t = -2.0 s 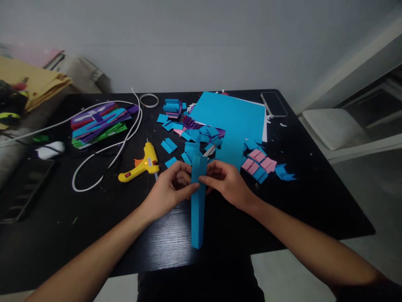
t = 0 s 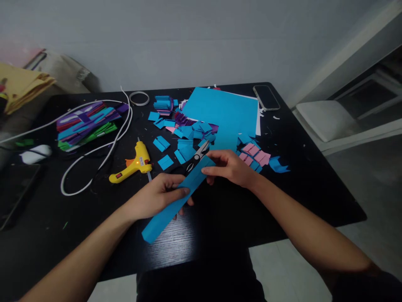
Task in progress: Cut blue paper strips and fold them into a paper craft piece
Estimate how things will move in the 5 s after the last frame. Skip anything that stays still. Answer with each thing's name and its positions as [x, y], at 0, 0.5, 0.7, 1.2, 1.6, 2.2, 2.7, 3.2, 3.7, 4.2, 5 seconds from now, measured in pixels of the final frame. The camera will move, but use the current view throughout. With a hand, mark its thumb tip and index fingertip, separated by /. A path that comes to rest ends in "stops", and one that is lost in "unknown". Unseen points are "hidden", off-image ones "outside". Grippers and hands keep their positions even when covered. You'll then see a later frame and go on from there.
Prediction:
long blue paper strip: [179, 196] [174, 153] [177, 149] [192, 185] [194, 183] [175, 166] [169, 170] [193, 190] [173, 165] [184, 173] [190, 184]
left hand: [194, 190]/[193, 195] [150, 157]/[152, 154] [141, 151]/[145, 145] [162, 166]/[165, 172] [176, 170]/[177, 157] [150, 146]/[145, 137] [146, 142]/[148, 151] [185, 169]/[179, 171] [162, 152]/[164, 147] [187, 178]/[182, 180] [189, 176]/[185, 172]
right hand: [201, 172]/[202, 169] [212, 151]/[213, 146] [216, 148]/[211, 144] [192, 183]/[184, 188] [186, 192]/[187, 194] [190, 177]/[188, 193] [186, 189]/[183, 200] [183, 184]/[183, 194] [187, 178]/[186, 190] [187, 182]/[188, 175] [188, 179]/[191, 176]

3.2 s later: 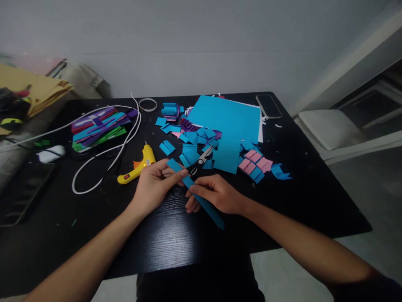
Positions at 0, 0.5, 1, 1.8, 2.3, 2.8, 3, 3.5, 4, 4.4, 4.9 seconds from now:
long blue paper strip: [197, 193] [179, 168] [189, 176] [194, 186] [193, 201] [195, 182] [193, 182] [189, 176] [187, 173] [187, 176] [195, 180]
left hand: [190, 172]/[184, 174] [169, 155]/[171, 151] [191, 181]/[187, 182] [193, 180]/[189, 175] [190, 176]/[191, 176] [188, 173]/[184, 173] [188, 170]/[178, 169] [187, 168]/[178, 172] [187, 173]/[174, 172] [186, 175]/[186, 167] [191, 182]/[188, 180]
right hand: [188, 187]/[187, 197] [192, 181]/[190, 192] [192, 185]/[193, 178] [193, 182]/[196, 179] [199, 178]/[195, 176] [192, 180]/[197, 180] [191, 183]/[194, 183] [192, 181]/[196, 179] [198, 173]/[197, 168] [198, 175]/[196, 171] [202, 169]/[206, 166]

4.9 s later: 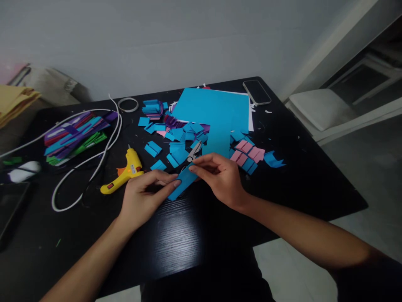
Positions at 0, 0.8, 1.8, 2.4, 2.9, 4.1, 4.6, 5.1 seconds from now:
long blue paper strip: [183, 181] [186, 171] [178, 164] [174, 171] [189, 189] [183, 210] [185, 208] [188, 201]
left hand: [180, 183]/[176, 182] [178, 176]/[173, 178] [166, 165]/[163, 166] [157, 162]/[157, 165] [178, 176]/[176, 180] [178, 189]/[175, 197] [178, 188]/[176, 195] [175, 186]/[181, 172]
right hand: [188, 169]/[193, 164] [195, 156]/[200, 154] [192, 159]/[196, 152] [184, 176]/[189, 171] [178, 186]/[184, 190] [189, 189]/[193, 188] [179, 189]/[185, 191] [183, 175]/[188, 179]

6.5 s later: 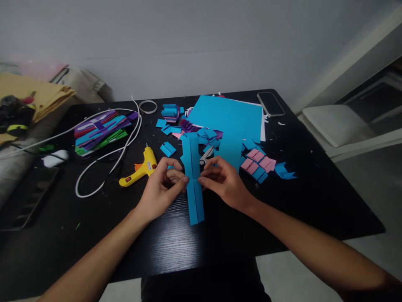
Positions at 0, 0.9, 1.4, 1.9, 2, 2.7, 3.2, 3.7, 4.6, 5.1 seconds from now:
long blue paper strip: [193, 180] [195, 177] [195, 182] [200, 178] [199, 177] [193, 169] [193, 171] [193, 169] stops
left hand: [189, 177]/[182, 171] [192, 184]/[192, 176] [191, 182]/[193, 180] [185, 174]/[184, 173] [183, 172]/[183, 173] [180, 165]/[178, 164] [179, 165]/[177, 164] [176, 163]/[177, 166] [163, 153]/[167, 164] [170, 157]/[167, 172]
right hand: [196, 181]/[205, 172] [198, 182]/[197, 176] [197, 186]/[196, 171] [195, 182]/[197, 179] [196, 180]/[199, 175] [203, 169]/[206, 165] [202, 173]/[205, 166] [203, 170]/[205, 166] [205, 167]/[206, 165] [205, 166]/[206, 164]

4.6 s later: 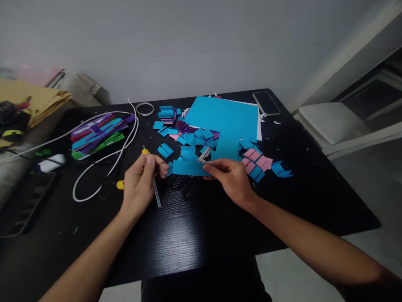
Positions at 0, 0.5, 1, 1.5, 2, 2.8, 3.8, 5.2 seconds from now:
long blue paper strip: [193, 169] [192, 170] [191, 171] [196, 162] [194, 167] [194, 192] [195, 201] [194, 193]
left hand: [159, 155]/[164, 165] [167, 158]/[164, 174] [176, 167]/[172, 186] [166, 162]/[165, 181] [180, 170]/[175, 169] [173, 170]/[171, 183] [191, 180]/[189, 188] [193, 182]/[189, 193]
right hand: [201, 167]/[203, 166] [201, 167]/[203, 165] [200, 170]/[202, 167] [207, 161]/[208, 159] [203, 165]/[204, 163] [189, 191]/[193, 192] [192, 181]/[195, 185] [195, 179]/[197, 169]

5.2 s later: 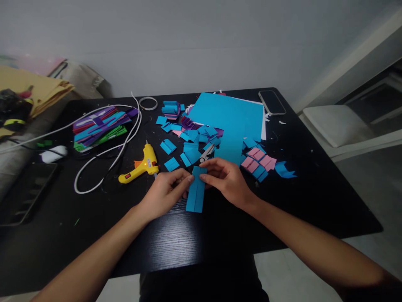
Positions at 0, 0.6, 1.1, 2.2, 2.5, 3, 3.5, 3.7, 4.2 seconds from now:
long blue paper strip: [197, 190] [202, 180] [200, 178] [193, 193] [194, 195] [192, 197] [189, 202] [188, 205] [189, 207]
left hand: [196, 179]/[191, 189] [197, 185]/[189, 202] [203, 191]/[193, 198] [192, 179]/[194, 171] [191, 183]/[195, 176] [190, 181]/[194, 178] [190, 183]/[196, 180] [190, 184]/[195, 182] [189, 187]/[194, 185]
right hand: [198, 176]/[200, 166] [206, 161]/[209, 160] [207, 161]/[208, 157] [200, 181]/[196, 167] [199, 184]/[195, 170] [198, 181]/[195, 169] [197, 185]/[197, 176] [197, 186]/[196, 179] [196, 189]/[197, 182]

